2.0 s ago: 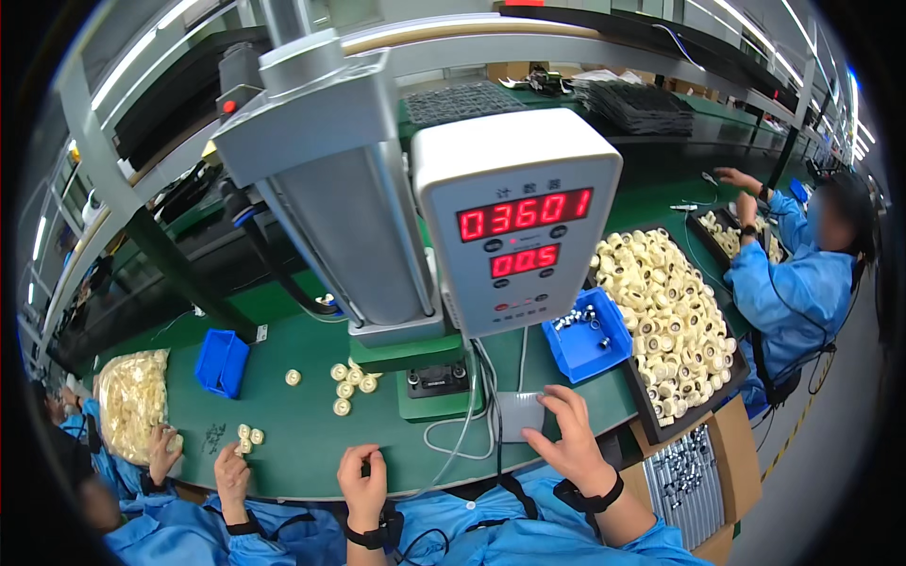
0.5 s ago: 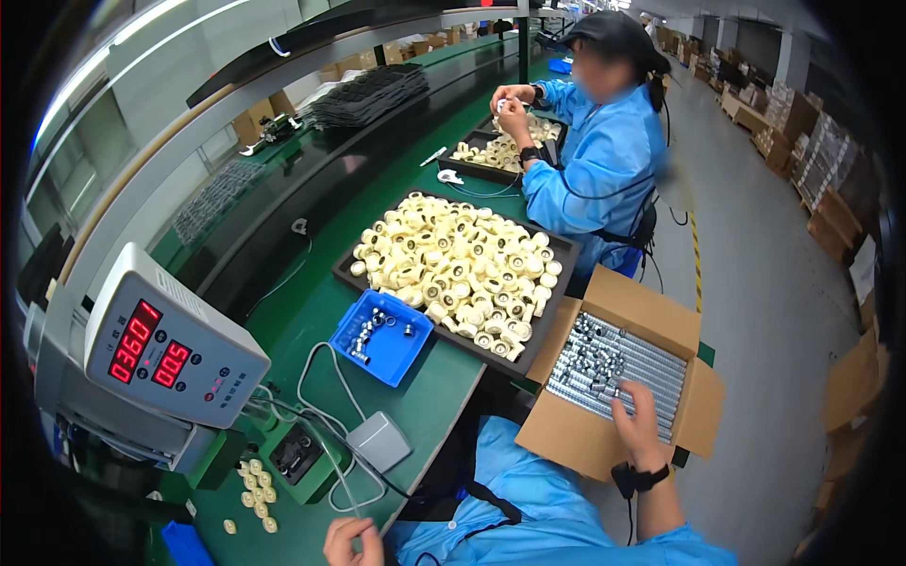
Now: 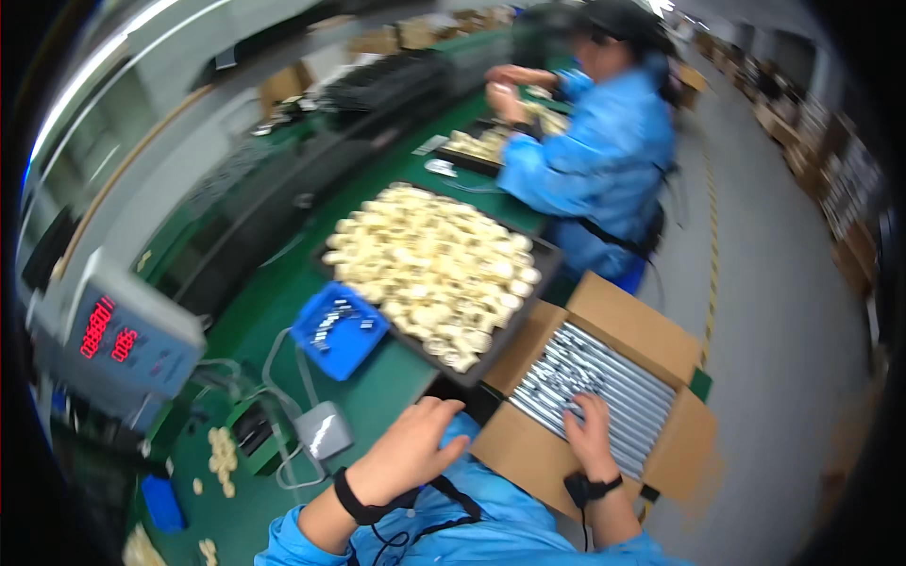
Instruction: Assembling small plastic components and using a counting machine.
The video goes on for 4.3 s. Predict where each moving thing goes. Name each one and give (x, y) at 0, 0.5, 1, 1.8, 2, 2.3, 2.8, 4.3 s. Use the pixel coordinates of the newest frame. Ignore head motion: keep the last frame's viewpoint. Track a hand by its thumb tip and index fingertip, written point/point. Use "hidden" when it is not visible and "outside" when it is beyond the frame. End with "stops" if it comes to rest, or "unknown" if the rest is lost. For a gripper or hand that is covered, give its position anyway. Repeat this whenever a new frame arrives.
handful of small metal bearings: (569, 379) (569, 379) (570, 387) (572, 378) (577, 381) (573, 383) (573, 386) (599, 399)
left hand: (466, 442)/(460, 406) (540, 417)/(531, 386) (543, 409)/(536, 376) (567, 388)/(554, 380) (570, 388)/(555, 379) (570, 386)/(554, 377) (566, 382)/(548, 378) (594, 378)/(600, 384)
right hand: (569, 415)/(577, 401) (604, 405)/(622, 381) (582, 361)/(595, 346) (573, 378)/(584, 361) (584, 383)/(594, 372) (579, 382)/(590, 376) (582, 384)/(591, 382) (595, 387)/(598, 398)

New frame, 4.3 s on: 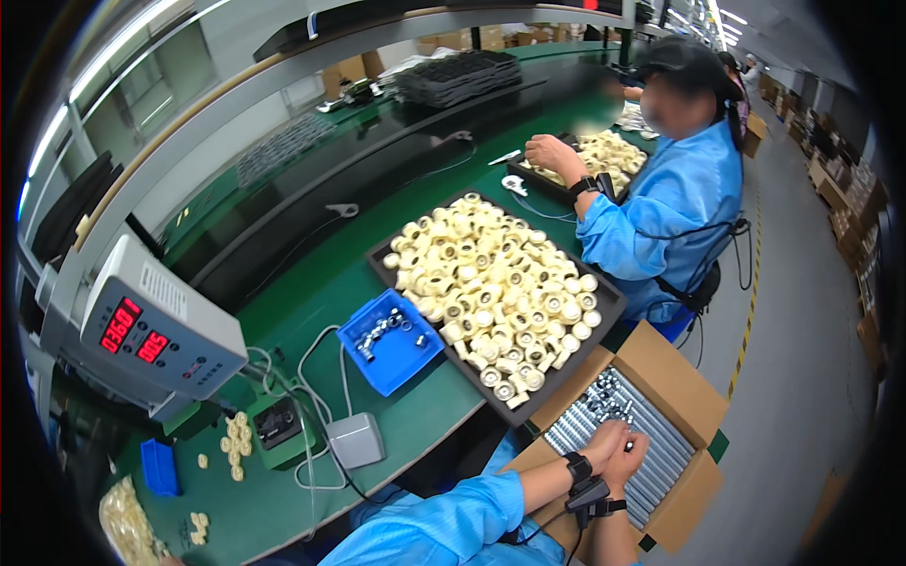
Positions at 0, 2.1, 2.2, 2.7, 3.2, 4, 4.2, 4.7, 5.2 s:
handful of small metal bearings: (626, 444) (391, 336) (393, 341) stops
handful of small metal bearings: (604, 393) (604, 393) (604, 393) (604, 393) (604, 393) (591, 413) stops
left hand: (625, 423)/(629, 430) (378, 315)/(388, 308) (378, 327)/(389, 319) (372, 316)/(381, 308) (574, 440)/(584, 430) (587, 419)/(586, 398) (587, 421)/(583, 399) (600, 402)/(591, 406) (601, 405)/(613, 408)
right hand: (624, 432)/(624, 443) (402, 341)/(395, 326) (406, 349)/(398, 331) (414, 354)/(398, 338) (604, 422)/(628, 395) (589, 421)/(595, 398) (609, 414)/(619, 395) (596, 406)/(603, 398) (593, 411)/(595, 405)

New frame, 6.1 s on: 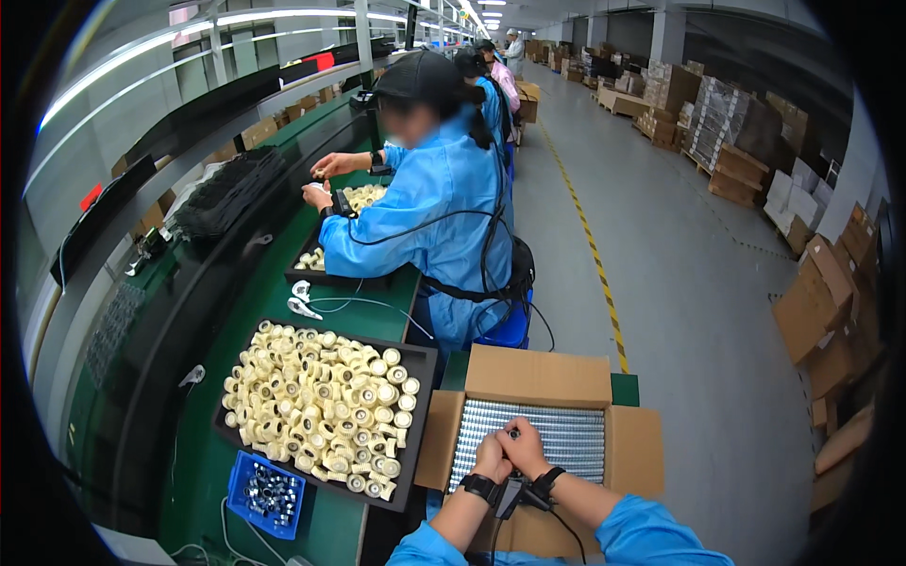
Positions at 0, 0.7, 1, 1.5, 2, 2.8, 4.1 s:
handful of small metal bearings: (510, 439) (527, 441) (478, 449) (263, 492) (266, 496) hidden hidden
left hand: (500, 433)/(509, 431) (518, 416)/(533, 416) (453, 421)/(476, 415) (243, 475)/(254, 472) (234, 471)/(247, 469) (490, 472)/(483, 452) (487, 464)/(476, 463)
right hand: (499, 433)/(506, 430) (508, 437)/(515, 435) (450, 447)/(457, 445) (257, 475)/(258, 469) (266, 473)/(260, 463) (504, 446)/(503, 430) (524, 491)/(513, 481)

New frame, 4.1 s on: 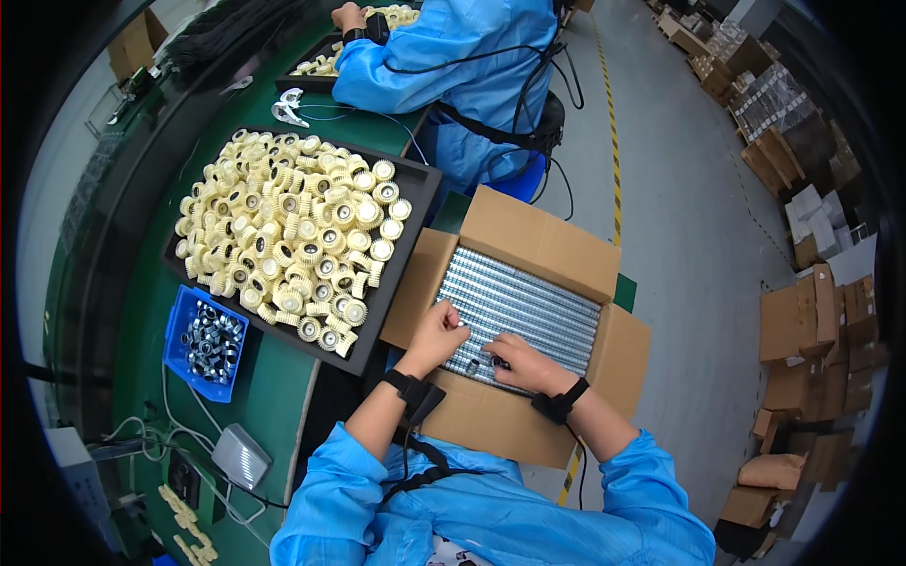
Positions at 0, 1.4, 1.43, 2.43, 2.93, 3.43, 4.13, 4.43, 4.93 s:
few small metal bearings: (453, 323) (448, 362) (447, 364) (193, 316) hidden hidden hidden hidden hidden
few small metal bearings: (500, 361) (469, 371) (469, 370) (538, 354) (487, 322) (180, 333) hidden hidden hidden
left hand: (464, 330)/(453, 326) (458, 331)/(475, 334) (457, 333)/(474, 336) (201, 315)/(196, 307) (179, 418)/(175, 406) (269, 532)/(269, 528) (264, 543)/(263, 537) (264, 540)/(260, 535) (480, 380)/(483, 366)
right hand: (498, 372)/(487, 358) (471, 362)/(463, 351) (471, 367)/(462, 355) (529, 354)/(531, 351) (489, 300)/(475, 315) (189, 342)/(182, 322) (206, 324)/(177, 323) (210, 330)/(179, 324) (553, 366)/(555, 346)

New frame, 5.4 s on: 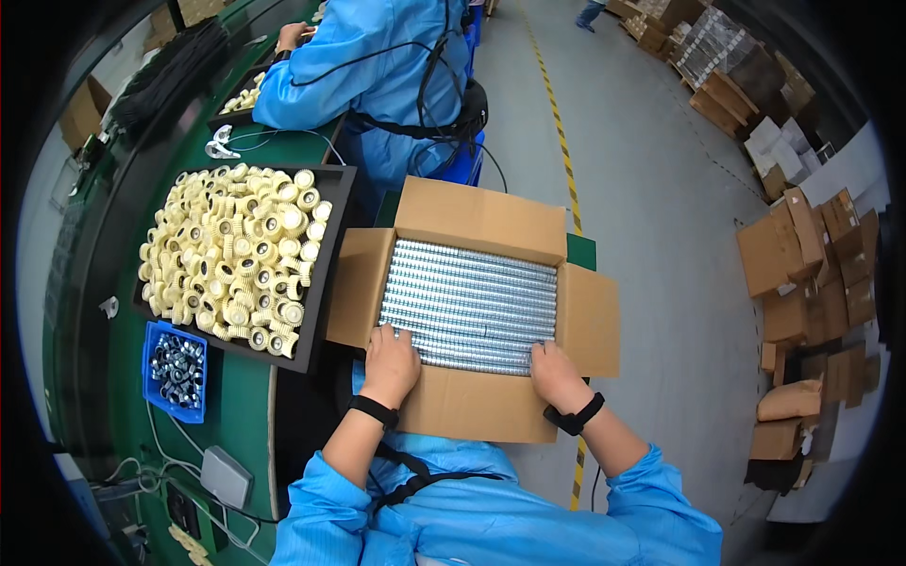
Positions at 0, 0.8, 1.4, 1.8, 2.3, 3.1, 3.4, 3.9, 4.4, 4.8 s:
left hand: (410, 350)/(405, 341) (401, 344)/(399, 339) (397, 347)/(397, 342) (402, 345)/(403, 336) (416, 353)/(414, 347) (442, 360)/(435, 342) (448, 358)/(440, 342) (466, 359)/(457, 349) (472, 365)/(463, 350) (474, 366)/(467, 352)
right hand: (540, 362)/(537, 351) (542, 366)/(540, 359) (542, 367)/(536, 357) (536, 360)/(530, 350) (527, 368)/(525, 356) (495, 372)/(497, 356) (494, 370)/(497, 355) stops

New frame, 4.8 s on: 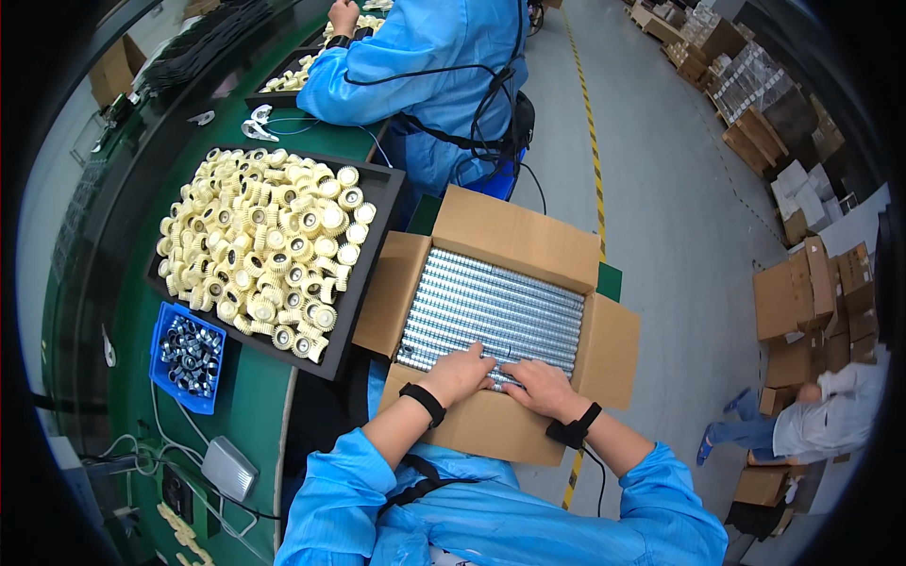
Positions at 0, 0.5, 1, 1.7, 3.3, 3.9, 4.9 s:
row of small metal bearings: (500, 376) (510, 360) (527, 337) (514, 309) (175, 358) hidden hidden
left hand: (490, 384)/(485, 369) (503, 366)/(496, 354) (518, 317)/(517, 324) (493, 296)/(504, 286) (156, 368)/(146, 334) (199, 390)/(192, 377) (169, 376)/(164, 370)
right hand: (504, 388)/(509, 375) (516, 368)/(514, 358) (533, 318)/(529, 310) (519, 331)/(511, 283) (193, 358)/(169, 332) (195, 377)/(173, 361) (250, 414)/(225, 395)

